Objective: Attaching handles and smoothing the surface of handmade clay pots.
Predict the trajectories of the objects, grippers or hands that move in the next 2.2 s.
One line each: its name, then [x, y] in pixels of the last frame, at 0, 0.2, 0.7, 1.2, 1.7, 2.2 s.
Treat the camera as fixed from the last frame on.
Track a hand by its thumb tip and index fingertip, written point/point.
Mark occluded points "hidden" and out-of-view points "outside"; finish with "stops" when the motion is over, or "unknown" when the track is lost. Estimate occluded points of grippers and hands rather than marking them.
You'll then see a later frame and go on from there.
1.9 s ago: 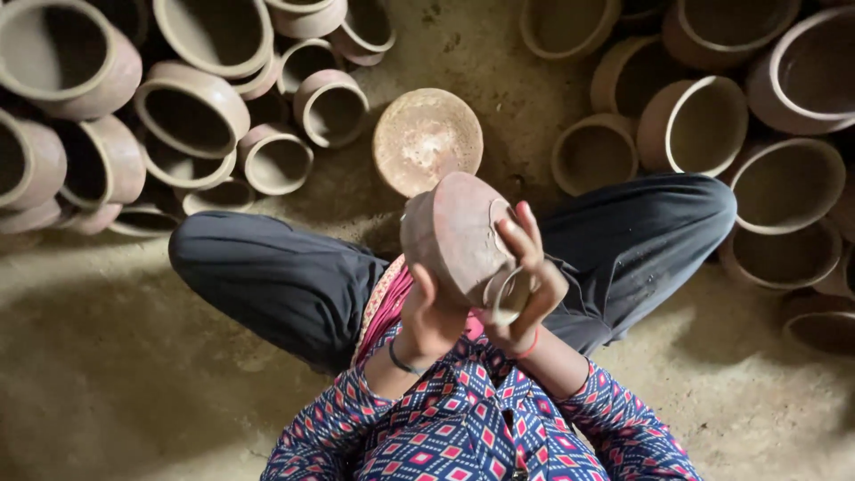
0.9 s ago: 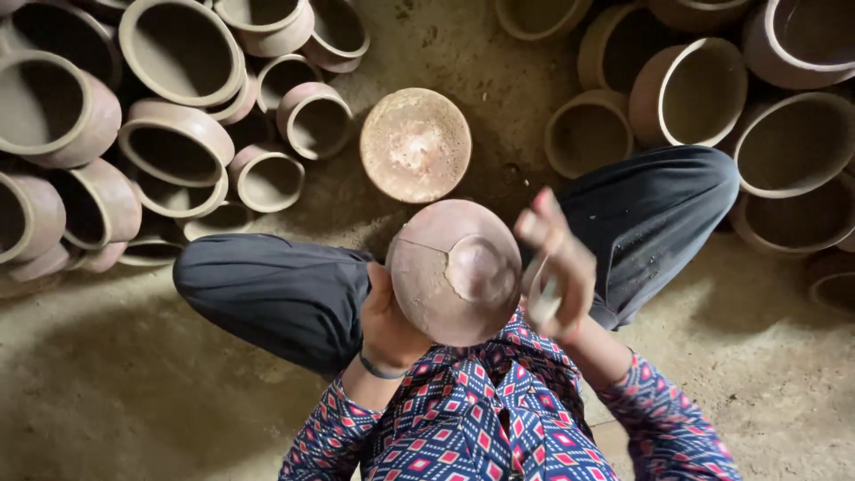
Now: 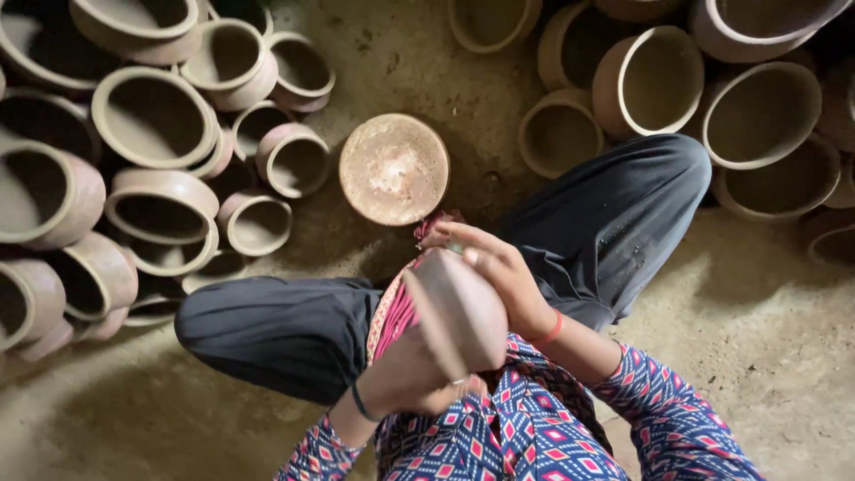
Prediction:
clay pot with cracked base: [457, 315] [437, 311] [445, 337] [468, 342] [428, 298] [466, 337]
ring-shaped scraping tool: [454, 247] [496, 285] [513, 355] [448, 263] [495, 338] [509, 328]
left hand: [475, 398]/[486, 345] [384, 318]/[426, 255] [480, 427]/[505, 382] [466, 385]/[492, 351] [362, 303]/[418, 273] [497, 418]/[512, 387]
right hand: [472, 246]/[435, 230] [489, 295]/[461, 236] [509, 383]/[493, 316] [474, 267]/[440, 250] [481, 335]/[472, 275] [524, 367]/[477, 296]

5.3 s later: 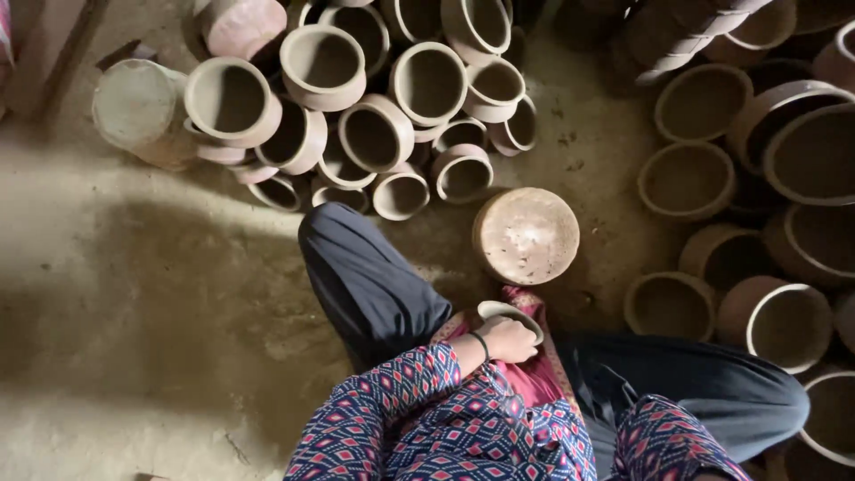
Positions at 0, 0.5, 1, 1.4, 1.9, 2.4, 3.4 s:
ring-shaped scraping tool: [510, 319] [511, 320] [513, 312] [521, 324] [637, 379] [590, 377] hidden
smooth small clay pot: hidden hidden hidden hidden [570, 304] [575, 313] [570, 350]
left hand: [530, 353]/[516, 351] [533, 352]/[518, 348] [536, 347]/[521, 343] [537, 341]/[529, 332] [525, 270]/[550, 270] [528, 302]/[547, 290] [573, 378]/[566, 368]

